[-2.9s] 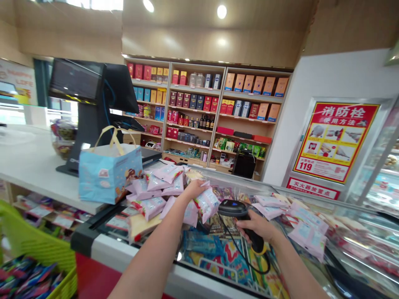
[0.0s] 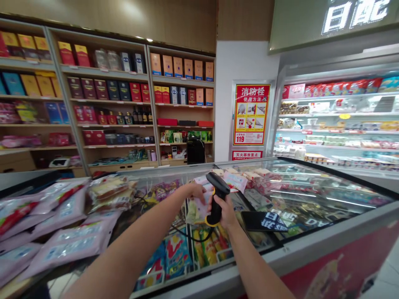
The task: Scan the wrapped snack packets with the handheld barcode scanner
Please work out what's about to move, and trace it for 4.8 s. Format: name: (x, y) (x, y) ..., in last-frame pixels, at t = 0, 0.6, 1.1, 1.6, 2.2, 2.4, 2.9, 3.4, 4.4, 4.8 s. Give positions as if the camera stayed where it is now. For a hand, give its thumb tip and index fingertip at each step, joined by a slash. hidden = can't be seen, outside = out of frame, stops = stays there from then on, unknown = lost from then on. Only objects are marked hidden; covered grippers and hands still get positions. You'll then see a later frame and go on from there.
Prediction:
black and yellow barcode scanner: (218, 195) (204, 194) (188, 190) (190, 206) (189, 206) (188, 206) (147, 204) (115, 217) (187, 193) (207, 186)
pink snack packet: (203, 196) (176, 219) (162, 193) (155, 192) (155, 191) (154, 192) (116, 196) (68, 211) (79, 217) (79, 217)
left hand: (202, 203)/(201, 198) (174, 214)/(161, 211) (162, 194)/(161, 192) (154, 194)/(152, 190) (154, 195)/(154, 190) (154, 195)/(153, 191) (113, 197)/(106, 192) (73, 209)/(68, 197) (163, 201)/(162, 191) (202, 188)/(202, 181)
right hand: (213, 195)/(212, 192) (196, 191)/(200, 194) (184, 188)/(186, 191) (179, 207)/(185, 208) (178, 207)/(186, 208) (178, 208)/(185, 209) (134, 203)/(142, 206) (101, 216)/(111, 219) (179, 190)/(183, 193) (203, 182)/(203, 185)

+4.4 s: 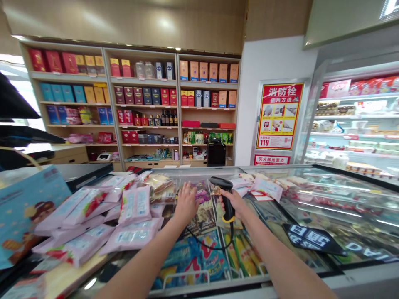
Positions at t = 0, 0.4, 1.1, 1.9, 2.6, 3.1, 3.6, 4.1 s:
black and yellow barcode scanner: (225, 194) (244, 190) (244, 190) (233, 204) (233, 204) (233, 204) (232, 204) (224, 200)
pink snack packet: (238, 183) (235, 189) (228, 202) (203, 183) (202, 184) (202, 184) (202, 185) (195, 184)
left hand: (198, 200)/(197, 190) (232, 190)/(232, 184) (226, 204)/(221, 198) (204, 189)/(199, 188) (204, 189)/(200, 188) (203, 191)/(199, 190) (203, 192)/(199, 188) (196, 191)/(192, 187)
right hand: (218, 191)/(220, 194) (240, 186)/(238, 188) (239, 185)/(238, 187) (225, 200)/(229, 203) (223, 202)/(228, 205) (224, 202)/(228, 206) (223, 203)/(229, 207) (215, 200)/(219, 203)

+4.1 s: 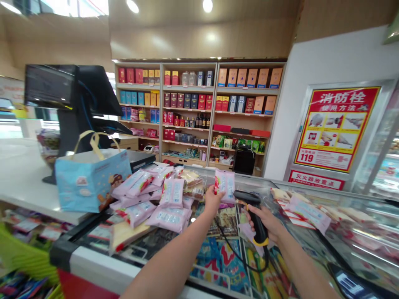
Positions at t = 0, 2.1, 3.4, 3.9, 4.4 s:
black and yellow barcode scanner: (254, 208) (272, 210) (265, 216) (249, 210) (191, 197)
pink snack packet: (224, 185) (174, 173) stops
pink snack packet: (251, 235) (257, 235) (235, 187) (222, 181) (169, 172)
left hand: (224, 192)/(221, 187) (259, 237)/(251, 222) (236, 192)/(232, 189) (223, 186)/(220, 185) (167, 177)/(167, 178)
right hand: (244, 206)/(247, 210) (264, 201)/(265, 206) (256, 212)/(258, 214) (239, 205)/(243, 209) (181, 192)/(187, 196)

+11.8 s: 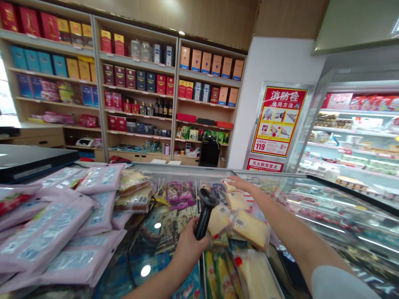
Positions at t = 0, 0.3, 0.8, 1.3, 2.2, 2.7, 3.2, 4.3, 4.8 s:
black and yellow barcode scanner: (205, 210) (219, 208) outside outside (219, 220) (214, 226) (213, 226) (122, 219) (148, 210)
clear-wrapped toast packet: (251, 228) (253, 229) (256, 230) (225, 218) (184, 204) (179, 203) (180, 205) (50, 192) (43, 201)
left hand: (207, 239)/(206, 222) (218, 241)/(208, 207) (253, 255)/(244, 248) unknown
right hand: (226, 182)/(227, 180) (224, 228)/(221, 220) outside/(284, 286) outside/(257, 295) (210, 224)/(213, 220) (202, 227)/(209, 228) (199, 228)/(209, 229) (102, 226)/(119, 218) (132, 215)/(144, 212)

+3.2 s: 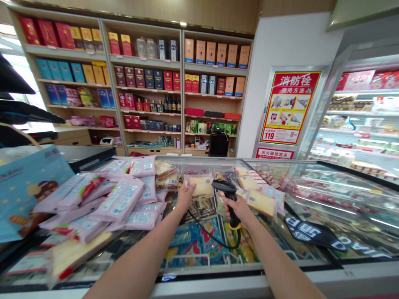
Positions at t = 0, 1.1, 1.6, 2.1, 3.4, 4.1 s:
black and yellow barcode scanner: (229, 198) (163, 192) (181, 186) (246, 187) (236, 195) (206, 192)
clear-wrapped toast packet: (200, 185) (113, 175) (109, 180) stops
clear-wrapped toast packet: (231, 195) (231, 195) (231, 195) (231, 195) (208, 186) (173, 186)
left hand: (196, 183)/(194, 182) (117, 181)/(88, 167) (147, 178)/(148, 168) (227, 196)/(217, 188) (201, 175)/(195, 176) (167, 178)/(163, 176)
right hand: (219, 198)/(226, 200) (153, 195)/(160, 192) (172, 188)/(177, 188) (237, 185)/(238, 186) (228, 197)/(234, 198) (199, 195)/(205, 193)

